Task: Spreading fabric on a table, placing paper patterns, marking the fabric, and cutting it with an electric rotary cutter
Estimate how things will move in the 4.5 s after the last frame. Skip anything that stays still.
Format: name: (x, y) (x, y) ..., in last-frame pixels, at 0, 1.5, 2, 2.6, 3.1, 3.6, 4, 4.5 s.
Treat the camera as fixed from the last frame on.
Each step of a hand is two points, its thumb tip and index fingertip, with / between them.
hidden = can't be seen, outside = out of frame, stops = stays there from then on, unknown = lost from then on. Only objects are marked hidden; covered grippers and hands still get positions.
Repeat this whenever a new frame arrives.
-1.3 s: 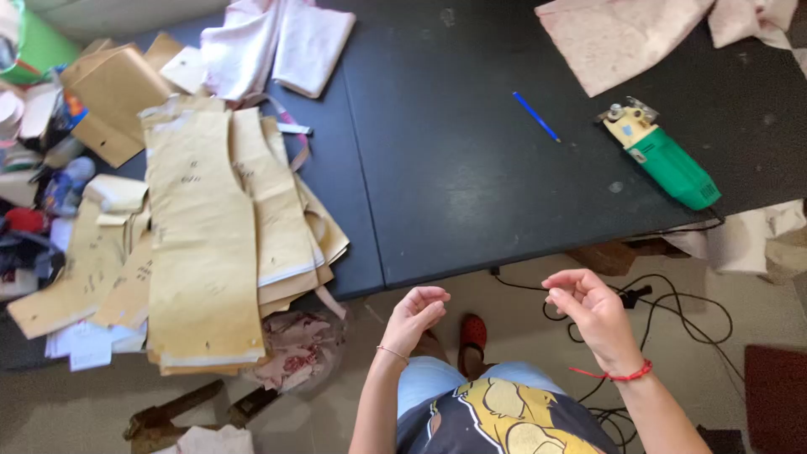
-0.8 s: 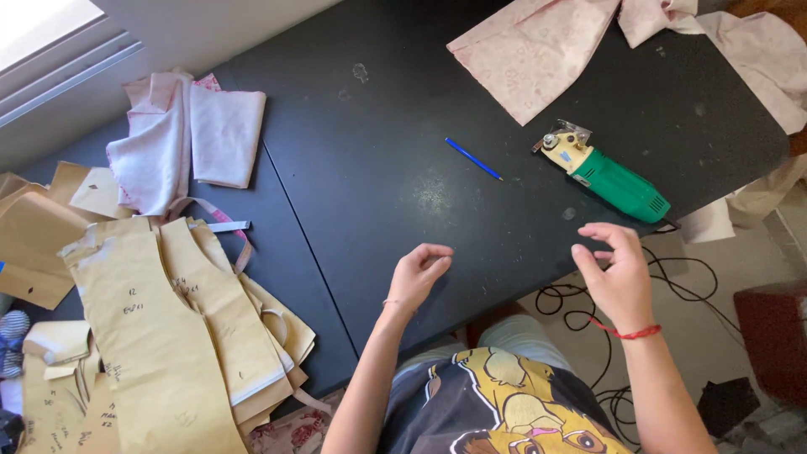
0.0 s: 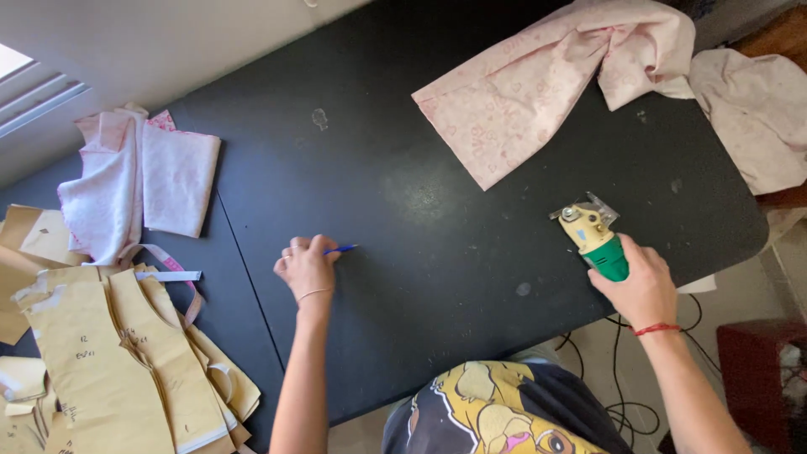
blue pen: (333, 251) (300, 266) stops
green electric rotary cutter: (603, 250) (672, 284) stops
large pink love-print fabric: (536, 88) (596, 45) outside (475, 178) (469, 185) (465, 197) (476, 202) (481, 206)
left hand: (341, 256)/(331, 249) (402, 55)/(406, 53) outside (330, 349)/(347, 348) (361, 357)/(357, 360) (352, 366)/(343, 367) (346, 367)/(345, 367) (353, 364)/(349, 366)

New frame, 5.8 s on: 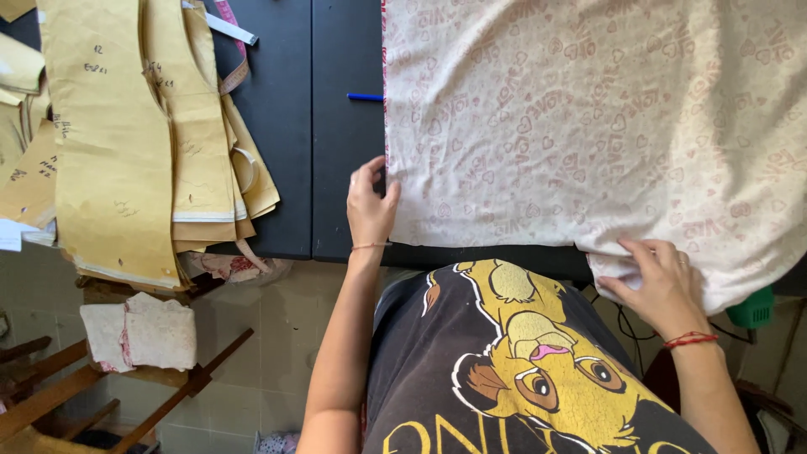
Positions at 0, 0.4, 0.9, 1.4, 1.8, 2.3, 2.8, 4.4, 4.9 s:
blue pen: (367, 97) (365, 92) (261, 99) (261, 99) (261, 99) (261, 99) (261, 99) hidden hidden
large pink love-print fabric: (593, 132) (569, 104) (541, 99) outside (575, 17) outside (656, 14) (584, 25) (579, 44)
left hand: (391, 180)/(380, 157) (346, 109)/(331, 106) (420, 101)/(390, 87) outside outside (381, 19)/(387, 31) (599, 162)/(611, 125) unknown
right hand: (606, 285)/(624, 244) (608, 301)/(619, 247) (642, 267)/(632, 236) (631, 220)/(635, 198) (616, 156)/(629, 141) (606, 91)/(604, 72) (610, 122)/(613, 98) outside unknown

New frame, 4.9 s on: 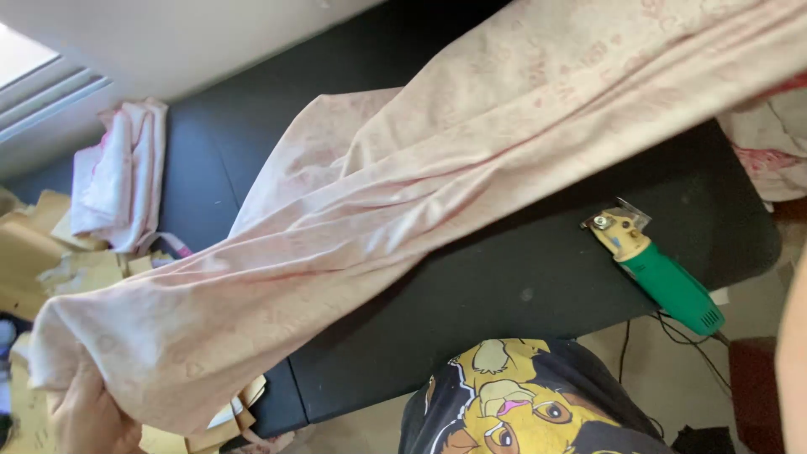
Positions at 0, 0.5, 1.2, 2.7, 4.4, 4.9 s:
large pink love-print fabric: (429, 183) (401, 169) (366, 193) (400, 242) (378, 261) (369, 272)
left hand: (74, 351)/(78, 337) (87, 354)/(99, 337) (247, 352)/(250, 356) (258, 423)/(260, 423) (230, 444)/(208, 440) (216, 443)/(209, 444)

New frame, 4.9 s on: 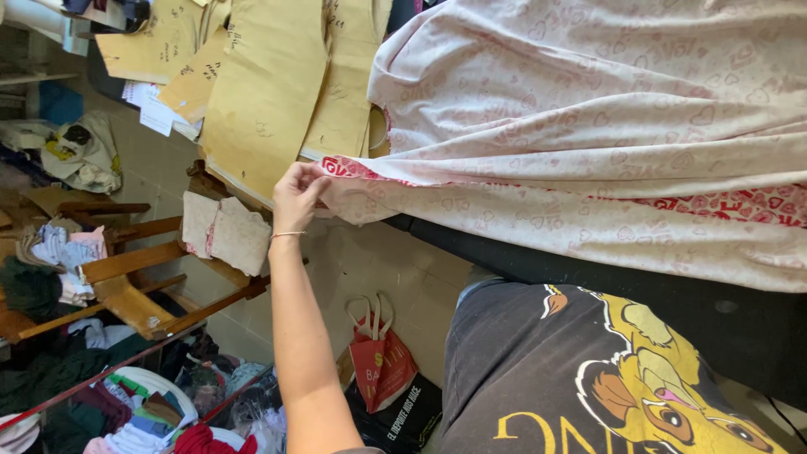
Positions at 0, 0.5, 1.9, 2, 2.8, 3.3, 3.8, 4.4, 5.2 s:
large pink love-print fabric: (593, 145) (619, 138) (674, 87) (688, 82) (773, 120) (766, 122) (762, 107) (732, 107) (719, 98)
left hand: (331, 177)/(325, 173) (328, 136)/(319, 134) (300, 129)/(293, 128) (285, 132)/(278, 132) (278, 137)/(267, 139) (281, 148)/(273, 149) (282, 143)/(271, 144) (287, 146)/(277, 146) (288, 142)/(281, 142)

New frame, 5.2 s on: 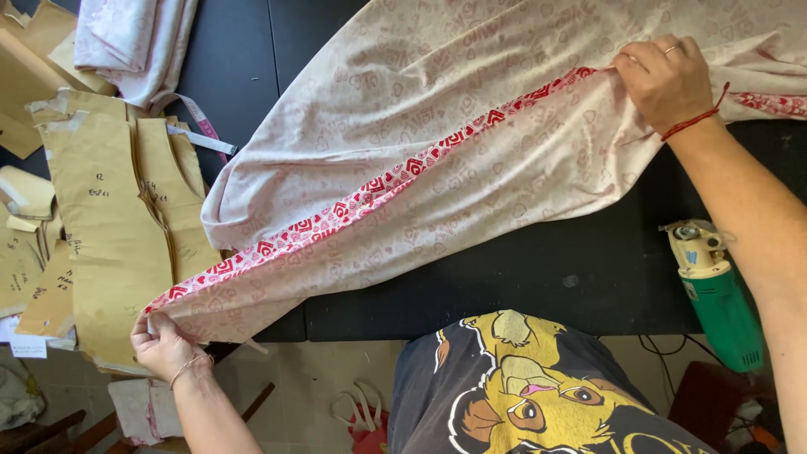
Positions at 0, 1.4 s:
right hand: (619, 55)/(619, 57) (602, 121)/(600, 94)

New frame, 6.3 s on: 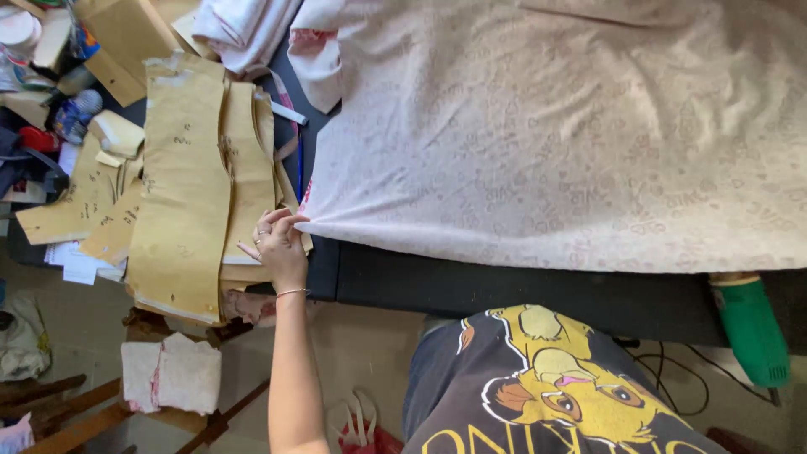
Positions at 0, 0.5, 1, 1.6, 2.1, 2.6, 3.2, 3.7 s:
green electric rotary cutter: (749, 322) (749, 322) (772, 381) (796, 443) (636, 288) (652, 306) stops
large pink love-print fabric: (555, 139) (526, 157) (544, 156) (560, 161) (563, 163) (569, 135) (545, 131) (534, 140)
left hand: (299, 223)/(306, 223) (300, 249)/(310, 248) (398, 223)/(395, 211) (362, 231)/(342, 220) (314, 241)/(301, 246) (398, 119)/(400, 108) (363, 36)/(331, 37) (364, 30)/(363, 7)

